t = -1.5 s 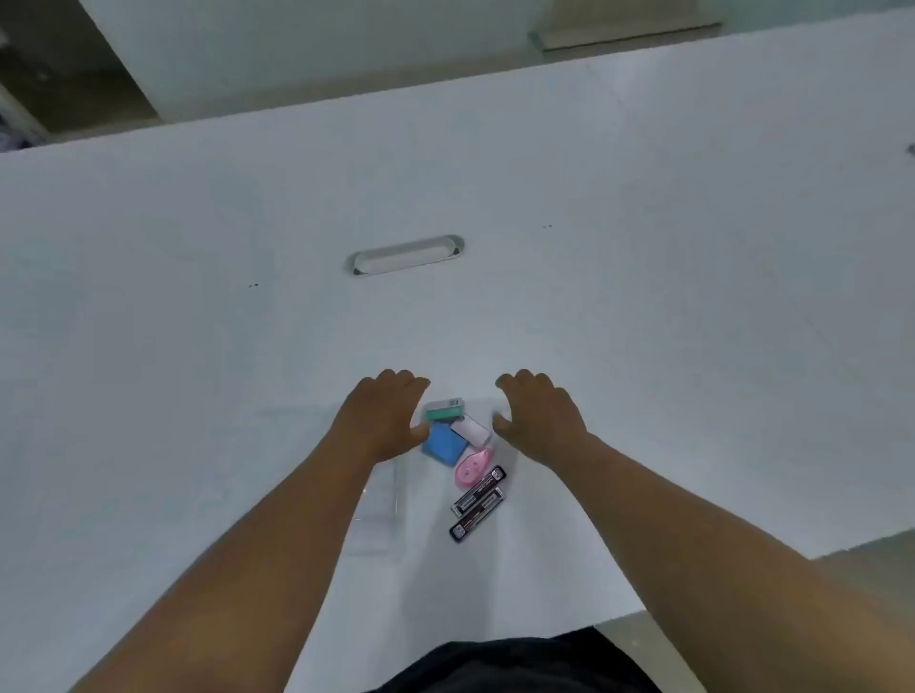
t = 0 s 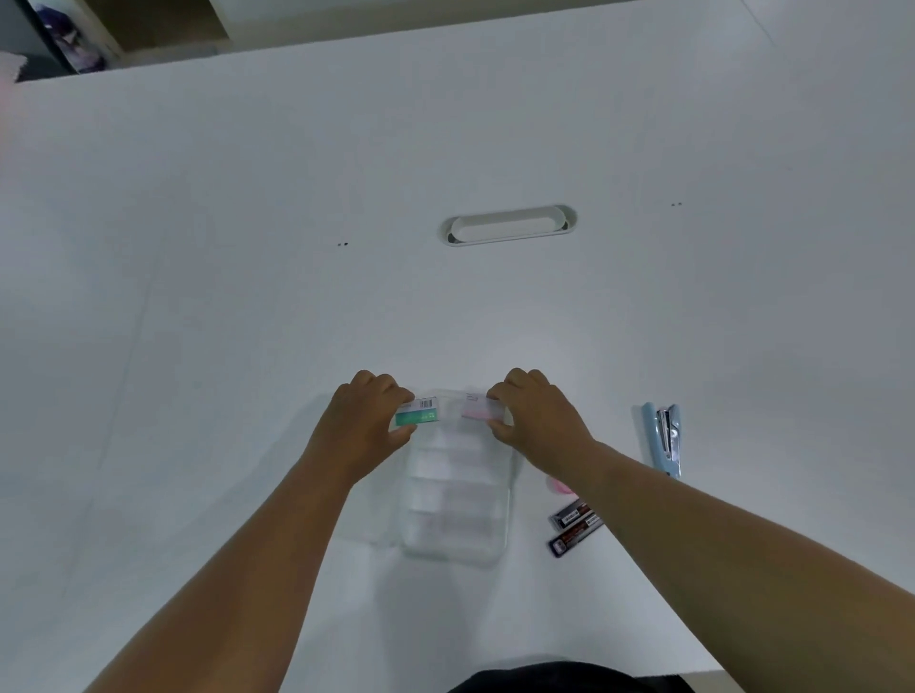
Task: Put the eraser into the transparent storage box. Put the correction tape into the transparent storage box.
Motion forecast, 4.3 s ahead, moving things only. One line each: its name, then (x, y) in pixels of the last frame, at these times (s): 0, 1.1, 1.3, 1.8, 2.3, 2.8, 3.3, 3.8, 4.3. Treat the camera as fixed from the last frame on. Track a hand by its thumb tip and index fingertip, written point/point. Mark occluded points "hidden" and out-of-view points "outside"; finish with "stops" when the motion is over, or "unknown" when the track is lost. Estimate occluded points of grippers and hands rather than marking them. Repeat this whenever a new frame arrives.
green and white eraser: (416, 412) (457, 401) stops
blue eraser block: (540, 448) (540, 448) (540, 448) (540, 448) (550, 452) (498, 414) (476, 422) (474, 428) (467, 427)
pink correction tape: (559, 486) (559, 486) (559, 486) (559, 486) (576, 478) (568, 464) (570, 452) (490, 442) (482, 461)
left hand: (413, 425)/(412, 397) (447, 412)/(452, 387) (451, 414)/(451, 386) (529, 446)/(532, 401) (542, 459)/(551, 433) (493, 436)/(491, 401) (476, 441)/(470, 404) (448, 434)/(444, 407) (455, 417)/(455, 406)
right hand: (494, 420)/(495, 401) (512, 411)/(512, 386) (518, 408)/(527, 381) (617, 439)/(622, 417) (592, 485)/(587, 466) (592, 471)/(593, 468) (583, 462)/(588, 458) (500, 450)/(504, 435) (495, 464)/(489, 451)

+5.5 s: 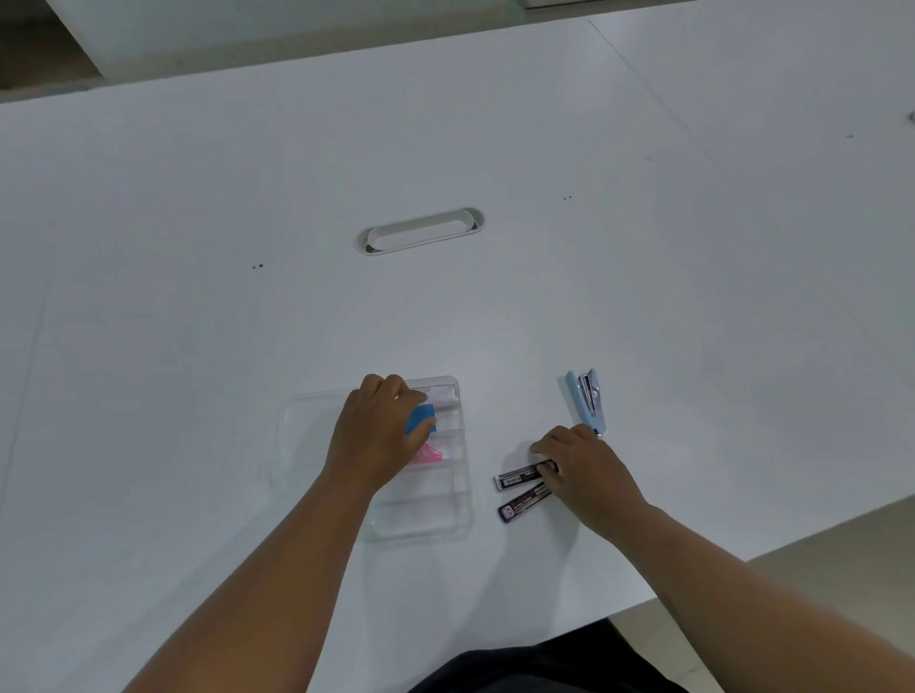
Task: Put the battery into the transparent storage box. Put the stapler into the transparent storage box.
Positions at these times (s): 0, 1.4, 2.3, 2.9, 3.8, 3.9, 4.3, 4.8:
blue eraser block: (419, 419) (459, 363) (459, 363) (459, 363) (459, 363) (459, 363) (459, 363) hidden
pink correction tape: (426, 454) (426, 454) (426, 454) (426, 454) (426, 454) (426, 454) (426, 454) (466, 397)
slim black battery-like case: (525, 474) (502, 444) (491, 406) (491, 406) (491, 406) (491, 406) (491, 406) (490, 416)
slim black battery-like case: (525, 502) (436, 472) (459, 419) stops
light blue stapler: (586, 402) (586, 402) (586, 402) (576, 393) (487, 438) (486, 437) (476, 450) (490, 452)
transparent storage box with hinged lid: (419, 462) (419, 462) (419, 462) (419, 462) (419, 462) (419, 462) (469, 396) (481, 401)
left hand: (429, 420)/(418, 401) (420, 483)/(414, 464) (415, 493)/(404, 454) (465, 439)/(449, 405) (408, 432)/(381, 398) (407, 433)/(381, 398) (408, 437)/(382, 401) (408, 421)/(394, 386)
right hand: (547, 467)/(535, 455) (523, 447)/(525, 445) (495, 435)/(500, 416) (573, 405)/(572, 376) (510, 465)/(470, 453) (507, 467)/(465, 456) (503, 470)/(455, 452) (471, 393)/(451, 358)

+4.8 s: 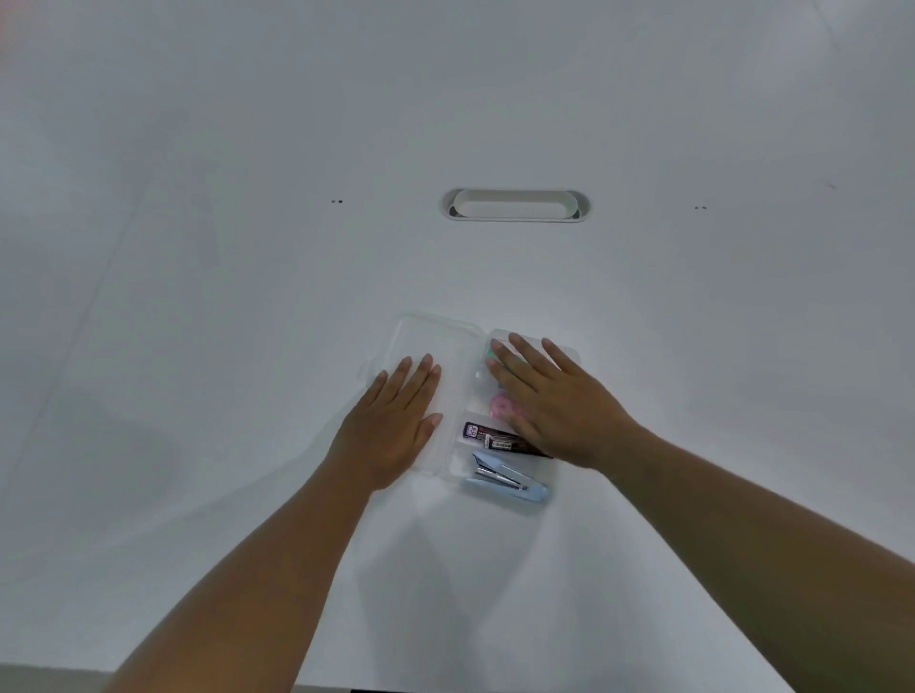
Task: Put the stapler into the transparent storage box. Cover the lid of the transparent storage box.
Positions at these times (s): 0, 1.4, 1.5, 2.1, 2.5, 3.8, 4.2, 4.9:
green and white eraser: hidden hidden (563, 441) (561, 410) (561, 410) (556, 407) (560, 378) (570, 275)
pale pink eraser: hidden hidden (569, 474) (566, 455) (566, 455) hidden hidden hidden
blue eraser block: hidden (534, 454) (537, 448) (537, 431) (537, 431) (536, 438) (538, 398) (551, 288)
pink correction tape: (502, 407) (500, 445) (502, 445) (503, 426) (503, 426) (502, 440) (504, 400) (521, 290)
slim black battery-like case: (518, 446) (471, 467) (472, 465) (473, 447) (473, 447) hidden hidden hidden
slim black battery-like case: (482, 434) (471, 424) (472, 423) (473, 406) (473, 406) (471, 412) (477, 377) (496, 274)
light blue stapler: (508, 479) (434, 464) (434, 462) (436, 444) (436, 444) (435, 418) (443, 387) (465, 280)
transparent storage box with hinged lid: (518, 417) (497, 452) (499, 453) (502, 442) (499, 428) (504, 459) (505, 410) (522, 282)
left hand: (433, 412)/(431, 368) (463, 384)/(454, 330) (458, 363)/(448, 312) (451, 318)/(454, 320) (447, 289)/(454, 288) (472, 482)/(479, 435) (474, 453)/(480, 417) (494, 328)/(497, 297)
right hand: (508, 405)/(500, 359) (524, 388)/(540, 350) (538, 361)/(543, 330) (536, 312)/(530, 314) (547, 287)/(536, 288) (542, 488)/(538, 443) (547, 459)/(541, 418) (553, 340)/(547, 306)

